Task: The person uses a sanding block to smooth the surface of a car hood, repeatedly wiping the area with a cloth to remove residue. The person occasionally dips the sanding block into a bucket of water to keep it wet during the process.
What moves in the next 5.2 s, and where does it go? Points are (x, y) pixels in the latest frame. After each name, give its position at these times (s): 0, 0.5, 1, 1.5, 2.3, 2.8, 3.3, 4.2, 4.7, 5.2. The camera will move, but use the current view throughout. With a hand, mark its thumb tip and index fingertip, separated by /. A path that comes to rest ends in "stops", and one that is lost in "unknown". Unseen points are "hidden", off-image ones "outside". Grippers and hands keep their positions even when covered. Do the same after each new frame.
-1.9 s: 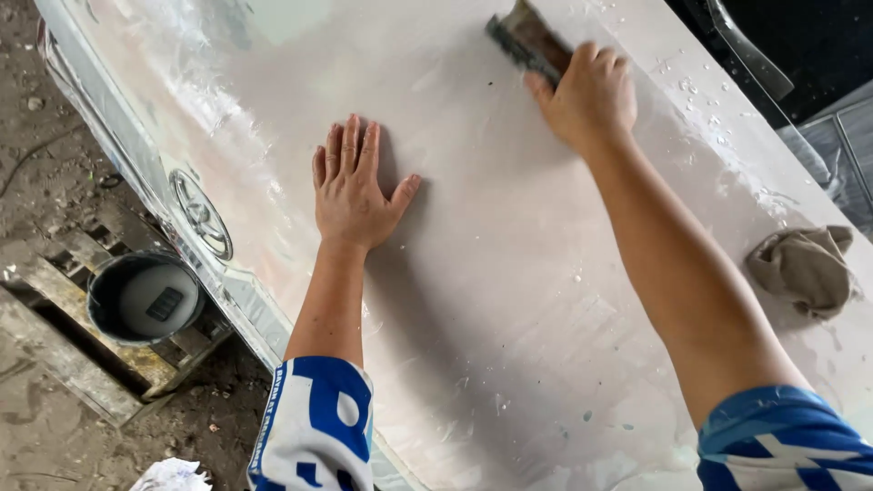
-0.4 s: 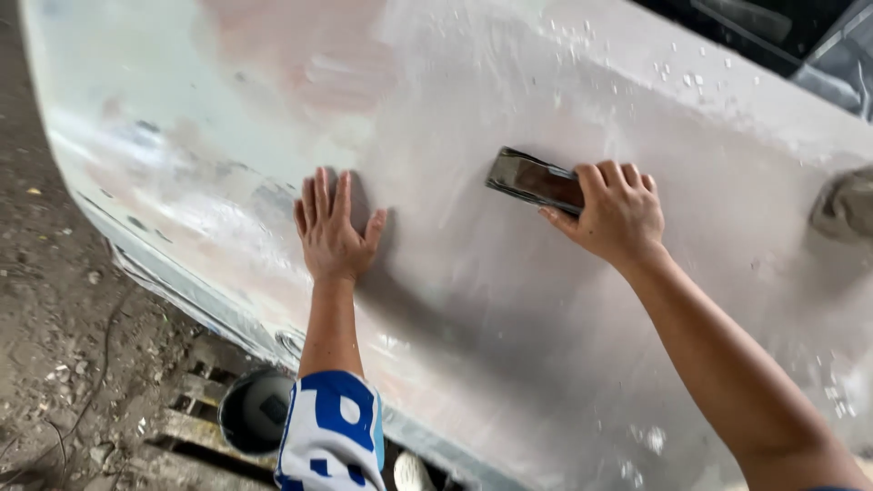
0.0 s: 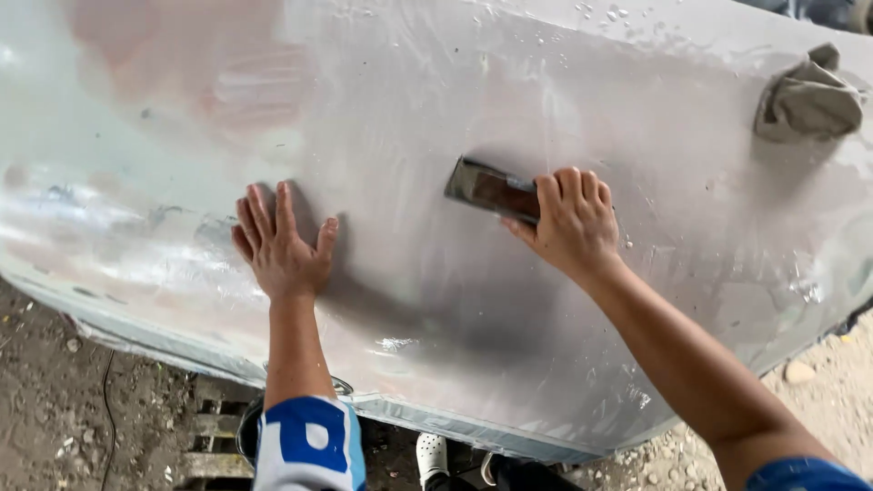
dark rectangular sanding block: (518, 199) (506, 172) (513, 122) (534, 71) (546, 161) (497, 133) (492, 79) (489, 59) (497, 67) (520, 71)
left hand: (334, 219)/(280, 182) (327, 217)/(278, 184) (328, 218)/(278, 188) (325, 217)/(275, 187) (327, 218)/(272, 185) (404, 242)/(333, 226) (408, 243)/(339, 225) (411, 239)/(346, 220) (419, 248)/(353, 231) (410, 244)/(345, 225)
right hand: (507, 217)/(543, 182) (499, 190)/(541, 154) (504, 150)/(550, 112) (524, 117)/(572, 86) (542, 180)/(564, 129) (505, 152)/(514, 101) (497, 122)/(522, 73) (498, 104)/(521, 55) (500, 104)/(520, 53) (525, 105)/(549, 56)

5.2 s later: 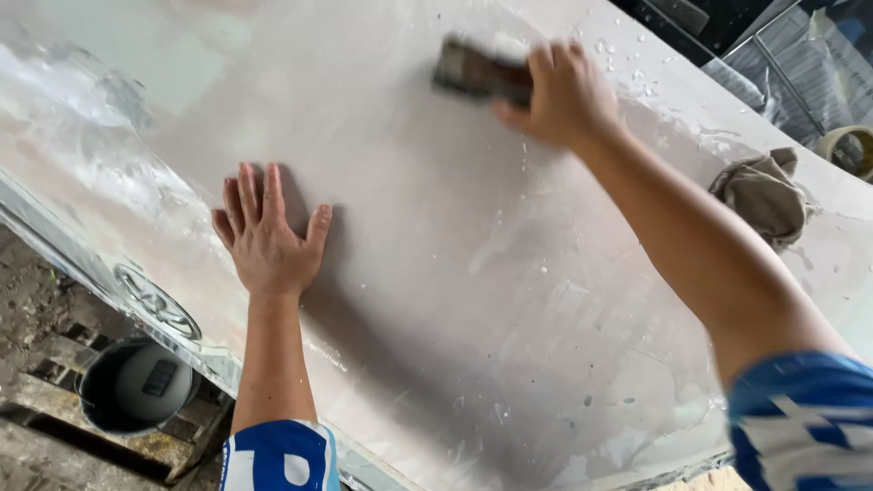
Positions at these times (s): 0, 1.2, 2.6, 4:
dark rectangular sanding block: (506, 79) (564, 226) (605, 222) (605, 222)
left hand: (329, 206)/(269, 165) (316, 202)/(261, 155) (487, 367)/(480, 304) (446, 367)/(396, 286)
right hand: (502, 115)/(540, 76) (538, 290)/(594, 228) outside (473, 478)/(497, 433)

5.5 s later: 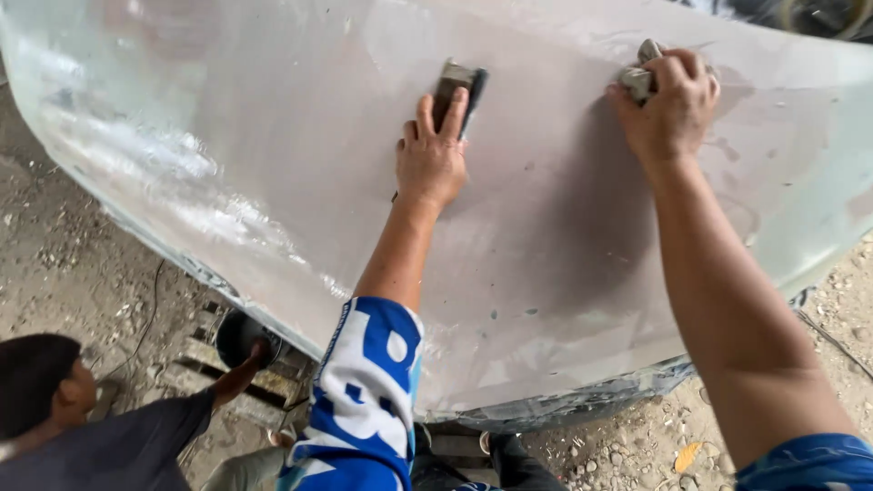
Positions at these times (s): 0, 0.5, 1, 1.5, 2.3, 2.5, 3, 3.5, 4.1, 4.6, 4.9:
dark rectangular sanding block: (441, 130) (397, 109) (367, 43) (367, 148) (383, 104) (379, 115) (362, 70) (360, 41) (383, 83) (380, 121) (378, 35)
crumpled gray-beige cloth: (652, 76) (444, 46) (554, 95) (565, 102) (568, 111) (566, 111) (557, 112) stops
left hand: (457, 146)/(446, 93) (435, 121)/(430, 81) (393, 53)/outside outside (408, 108)/(398, 50) (398, 122)/(397, 71) (389, 78)/(379, 19) (388, 38)/outside (407, 98)/(407, 37) (404, 141)/(403, 84) (408, 46)/outside
right hand: (606, 102)/(643, 66) (438, 54)/(453, 29) (542, 117)/(557, 97) (554, 117)/(568, 96) (553, 125)/(571, 98) (553, 123)/(568, 98) (545, 126)/(558, 97) (547, 123)/(560, 90) (550, 130)/(564, 102) (548, 129)/(562, 103) (545, 128)/(557, 101)

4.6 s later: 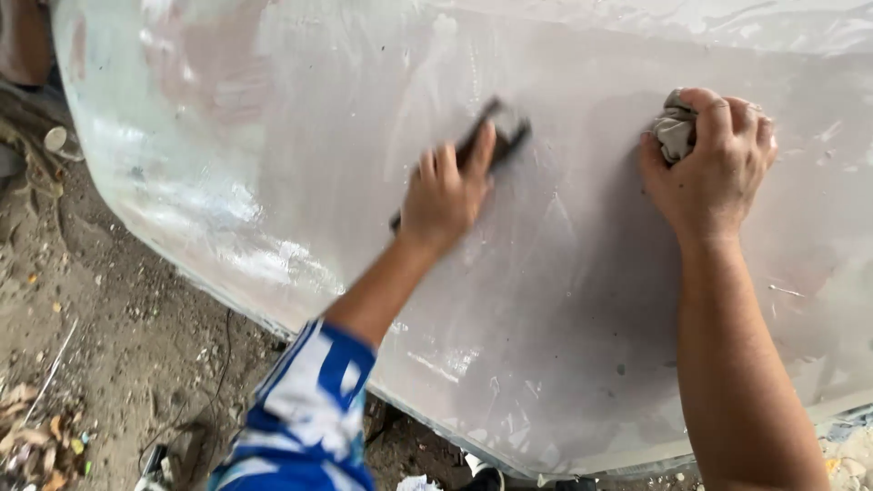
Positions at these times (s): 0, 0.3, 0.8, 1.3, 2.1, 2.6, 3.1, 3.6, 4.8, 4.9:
dark rectangular sanding block: (461, 166) (445, 71) (444, 88) (443, 120) (385, 77) (427, 85) (451, 118) (460, 132) (440, 89) (436, 65)
crumpled gray-beige cloth: (683, 128) (680, 126) (674, 127) (667, 130) (664, 128) (669, 123) (671, 129) (672, 127) (661, 129) (665, 124)
left hand: (488, 182)/(489, 127) (479, 76)/(468, 12) (471, 87)/(457, 27) (470, 127)/(461, 69) (410, 71)/(387, 19) (470, 86)/(458, 30) (476, 133)/(480, 77) (480, 146)/(485, 95) (467, 93)/(472, 37) (477, 73)/(478, 18)
right hand: (665, 148)/(685, 118) (662, 148)/(680, 117) (654, 150)/(674, 120) (654, 153)/(672, 125) (651, 154)/(665, 124) (664, 150)/(675, 127) (660, 153)/(673, 126) stops

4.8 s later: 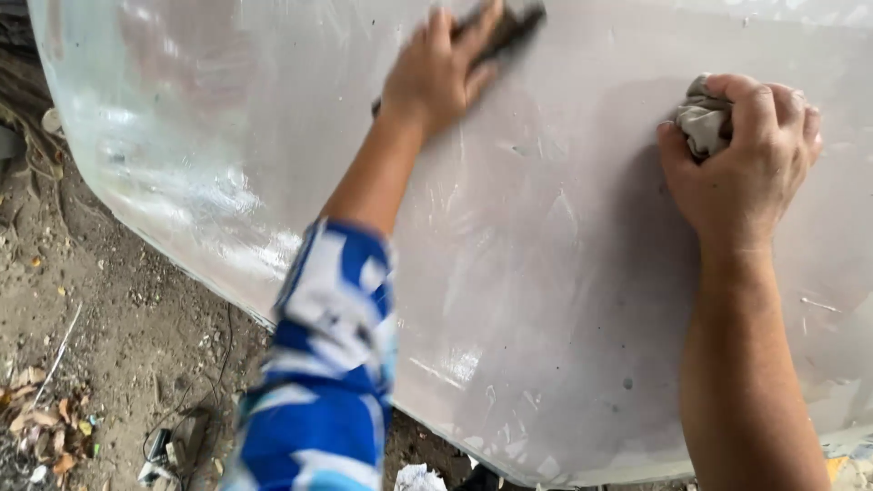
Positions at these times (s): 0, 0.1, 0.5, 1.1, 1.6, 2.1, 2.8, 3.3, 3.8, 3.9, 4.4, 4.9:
dark rectangular sanding block: (460, 60) (457, 32) (463, 28) (467, 110) (467, 99) (460, 101) (547, 88) (538, 111) (447, 68) (440, 73) (435, 120) (447, 186)
crumpled gray-beige cloth: (711, 116) (715, 111) (715, 111) (723, 115) (721, 114) (720, 116) outside (671, 105) stops
left hand: (489, 65)/(500, 1) (502, 43)/outside (518, 32)/(511, 14) (495, 126)/(497, 60) (500, 109)/(498, 42) (493, 107)/(482, 35) (575, 65)/(508, 33) (367, 189)/(317, 167) (355, 205)/(304, 185) (356, 203)/(305, 184) (351, 198)/(301, 183) (348, 193)/(300, 176)
right hand: (692, 147)/(711, 116) (697, 143)/(715, 111) (696, 142)/(713, 110) (698, 139)/(722, 107) (700, 140)/(720, 108) (650, 138)/(724, 62) outside (518, 157)/(551, 55) (435, 93)/(431, 27) (435, 104)/(427, 36) (434, 156)/(431, 94) (443, 219)/(435, 162)

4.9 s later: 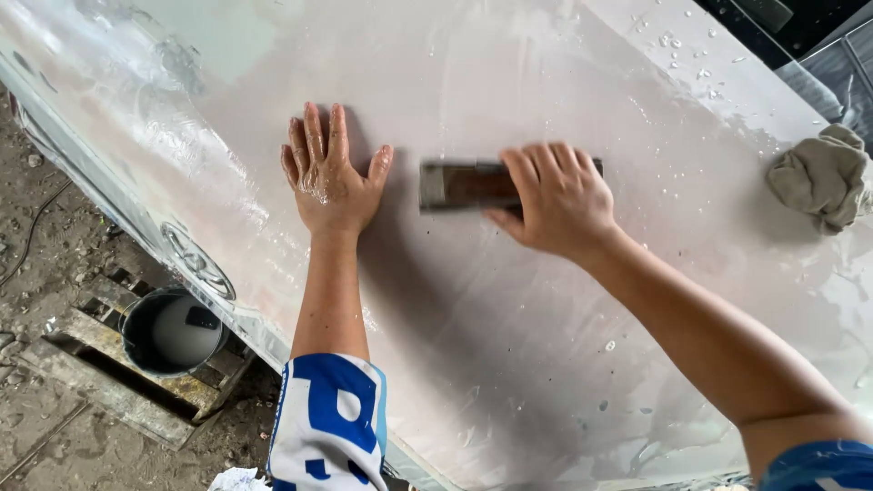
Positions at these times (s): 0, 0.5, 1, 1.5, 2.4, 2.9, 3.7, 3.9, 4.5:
dark rectangular sanding block: (509, 183) (514, 154) (506, 140) (508, 100) (505, 94) (491, 56) (508, 124) (513, 94) (512, 147)
right hand: (488, 214)/(508, 155) (496, 183)/(529, 137) (489, 169)/(518, 117) (497, 125)/(519, 79) (496, 119)/(516, 72) (474, 83)/(511, 36) (496, 136)/(524, 82) (488, 124)/(526, 70) (497, 180)/(525, 126)

